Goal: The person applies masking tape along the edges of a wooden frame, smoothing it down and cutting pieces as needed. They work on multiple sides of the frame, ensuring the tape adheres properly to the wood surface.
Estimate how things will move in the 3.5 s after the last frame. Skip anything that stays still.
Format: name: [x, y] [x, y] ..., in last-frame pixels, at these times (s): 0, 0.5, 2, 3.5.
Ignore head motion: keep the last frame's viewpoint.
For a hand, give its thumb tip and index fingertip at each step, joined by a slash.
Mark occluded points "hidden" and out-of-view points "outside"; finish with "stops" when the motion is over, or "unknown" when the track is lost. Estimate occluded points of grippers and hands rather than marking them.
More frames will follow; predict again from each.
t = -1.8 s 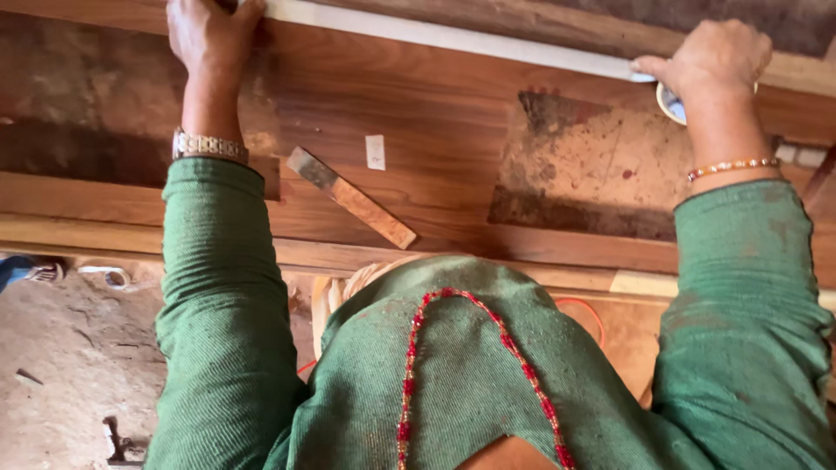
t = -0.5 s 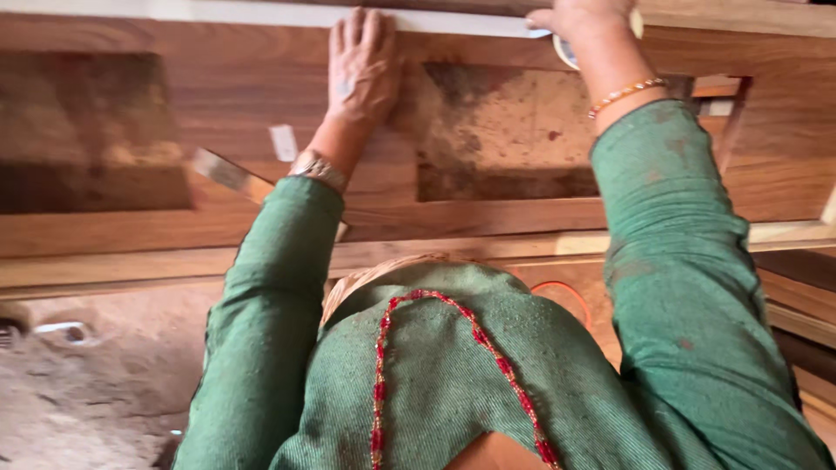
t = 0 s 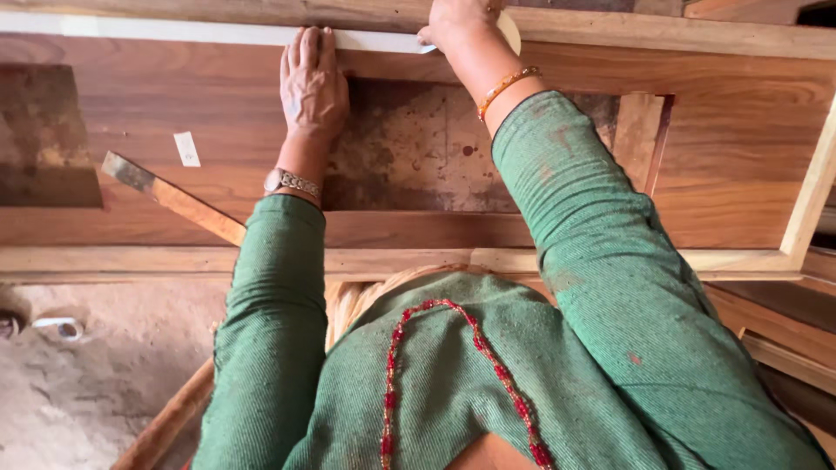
left hand: [341, 69]/[331, 28] [333, 73]/[328, 28] [340, 75]/[339, 35] [501, 78]/[507, 40]

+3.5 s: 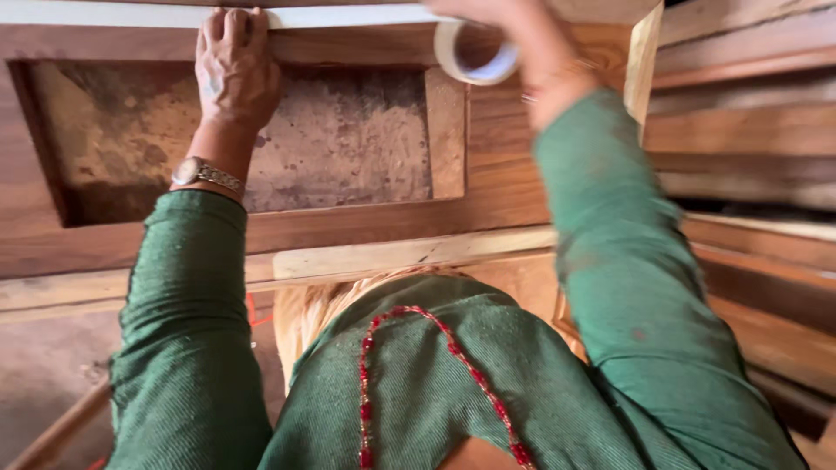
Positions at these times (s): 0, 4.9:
left hand: [266, 61]/[256, 15] [592, 74]/[595, 44]

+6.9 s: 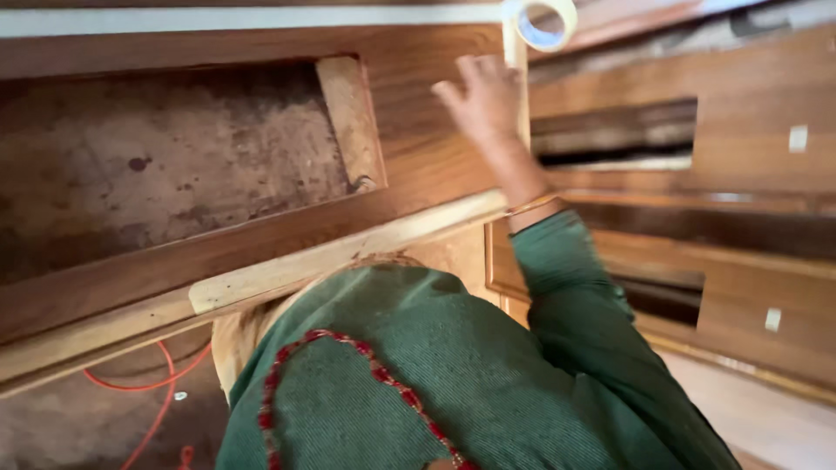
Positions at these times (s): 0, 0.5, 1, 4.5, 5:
roll of masking tape: [545, 21] [545, 21] [545, 21] [545, 21] outside
right hand: [441, 89]/[463, 69] [458, 152]/[477, 132] [384, 129]/[376, 122] [525, 3]/[522, 3] outside

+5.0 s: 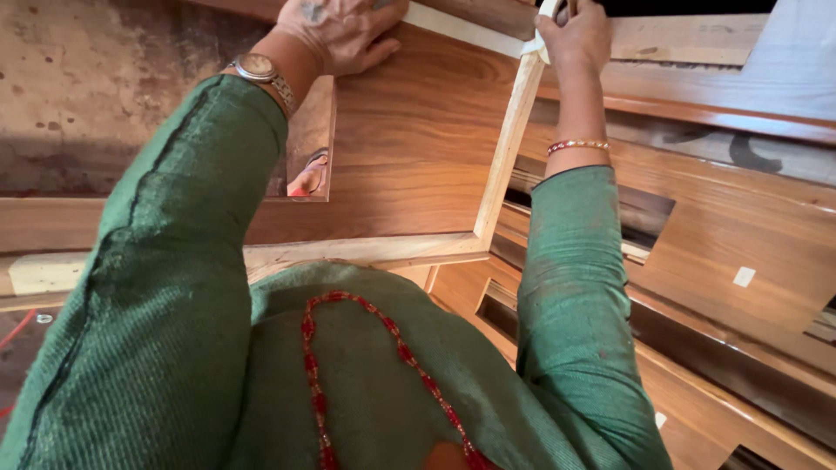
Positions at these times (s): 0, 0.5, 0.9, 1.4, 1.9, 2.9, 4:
roll of masking tape: [553, 13] [616, 43] [688, 157] [491, 273] hidden hidden [614, 321]
flat blade with orange-brown handle: [643, 85] [669, 128] [690, 163] [537, 177] [325, 68] outside outside
right hand: [540, 22]/[562, 29] [588, 9]/[604, 28] [619, 152]/[614, 159] [483, 244]/[490, 224] [334, 104]/[326, 107] outside/[6, 198] [499, 256]/[511, 240]

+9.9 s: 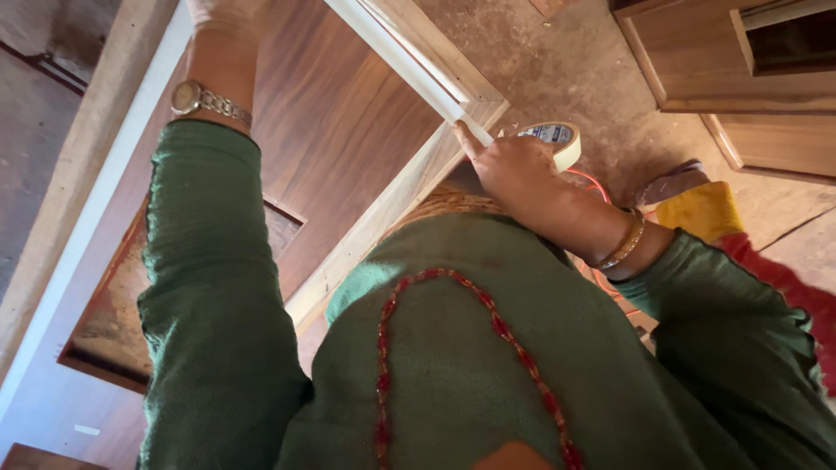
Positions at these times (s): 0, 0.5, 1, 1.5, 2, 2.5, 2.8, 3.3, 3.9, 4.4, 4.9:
roll of masking tape: [545, 145] [555, 140] [552, 147] [560, 156] [574, 152] [558, 151] [553, 151] [553, 148] stops
right hand: [505, 174]/[466, 116] [510, 161]/[473, 106] [514, 167]/[473, 113] [519, 175]/[489, 130] [526, 173]/[501, 132] [513, 161]/[498, 130] [507, 162]/[494, 133] [510, 161]/[497, 129] [512, 162]/[496, 128] [512, 158]/[497, 123] [507, 164]/[496, 124]

